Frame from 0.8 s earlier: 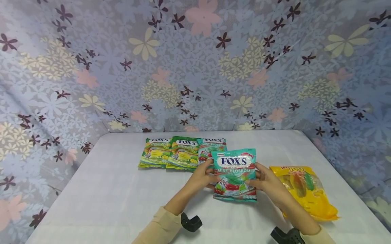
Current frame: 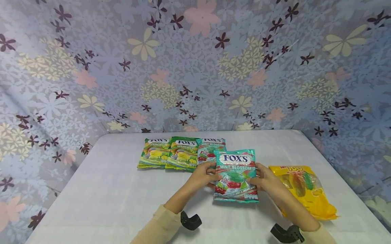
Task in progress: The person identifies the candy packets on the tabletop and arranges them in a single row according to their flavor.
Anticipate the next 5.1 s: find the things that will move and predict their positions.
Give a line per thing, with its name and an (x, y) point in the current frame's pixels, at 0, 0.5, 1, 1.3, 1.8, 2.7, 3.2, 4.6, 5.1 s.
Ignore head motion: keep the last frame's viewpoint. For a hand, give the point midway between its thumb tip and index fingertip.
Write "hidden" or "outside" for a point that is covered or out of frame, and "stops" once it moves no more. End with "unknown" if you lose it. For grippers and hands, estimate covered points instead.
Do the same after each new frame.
teal Fox's Mint Blossom candy packet: (236, 176) (243, 164) (239, 156) (240, 152) (239, 151) (239, 151) (240, 152) (236, 149) (236, 149)
yellow Lot 100 mango gummy packet: (303, 190) (303, 190) (303, 190) (303, 190) (303, 190) (303, 190) (303, 190) (303, 190) (295, 193)
left hand: (225, 168) (229, 160) (231, 152) (233, 150) (232, 149) (233, 149) (231, 148) (272, 188) (274, 189)
right hand: (252, 169) (255, 157) (254, 150) (254, 146) (255, 146) (254, 148) (253, 148) (316, 169) unknown

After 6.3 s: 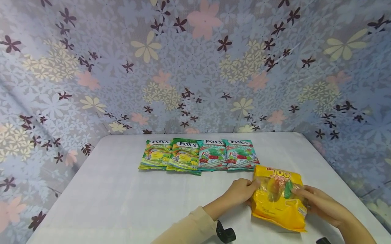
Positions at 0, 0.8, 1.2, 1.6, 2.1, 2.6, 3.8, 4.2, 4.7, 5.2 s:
yellow Lot 100 mango gummy packet: (279, 197) (243, 180) (237, 174) (237, 174) (238, 171) (239, 168) (248, 174) (263, 168) (268, 159) (273, 153)
left hand: (262, 186) (236, 173) (227, 173) (226, 173) (230, 169) (227, 170) (235, 167) (248, 161) (256, 153) (259, 149)

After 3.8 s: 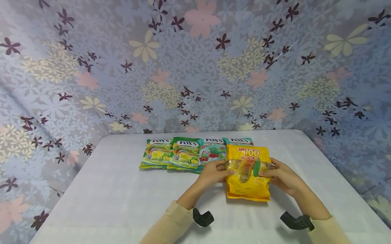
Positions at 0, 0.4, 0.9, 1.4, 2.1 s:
yellow Lot 100 mango gummy packet: (248, 172) (263, 166) (269, 157) (273, 151) (275, 150)
left hand: (235, 165) (248, 160) (256, 151) (259, 147) (263, 150)
right hand: (267, 162) (282, 157) (289, 149) (292, 143) (291, 144)

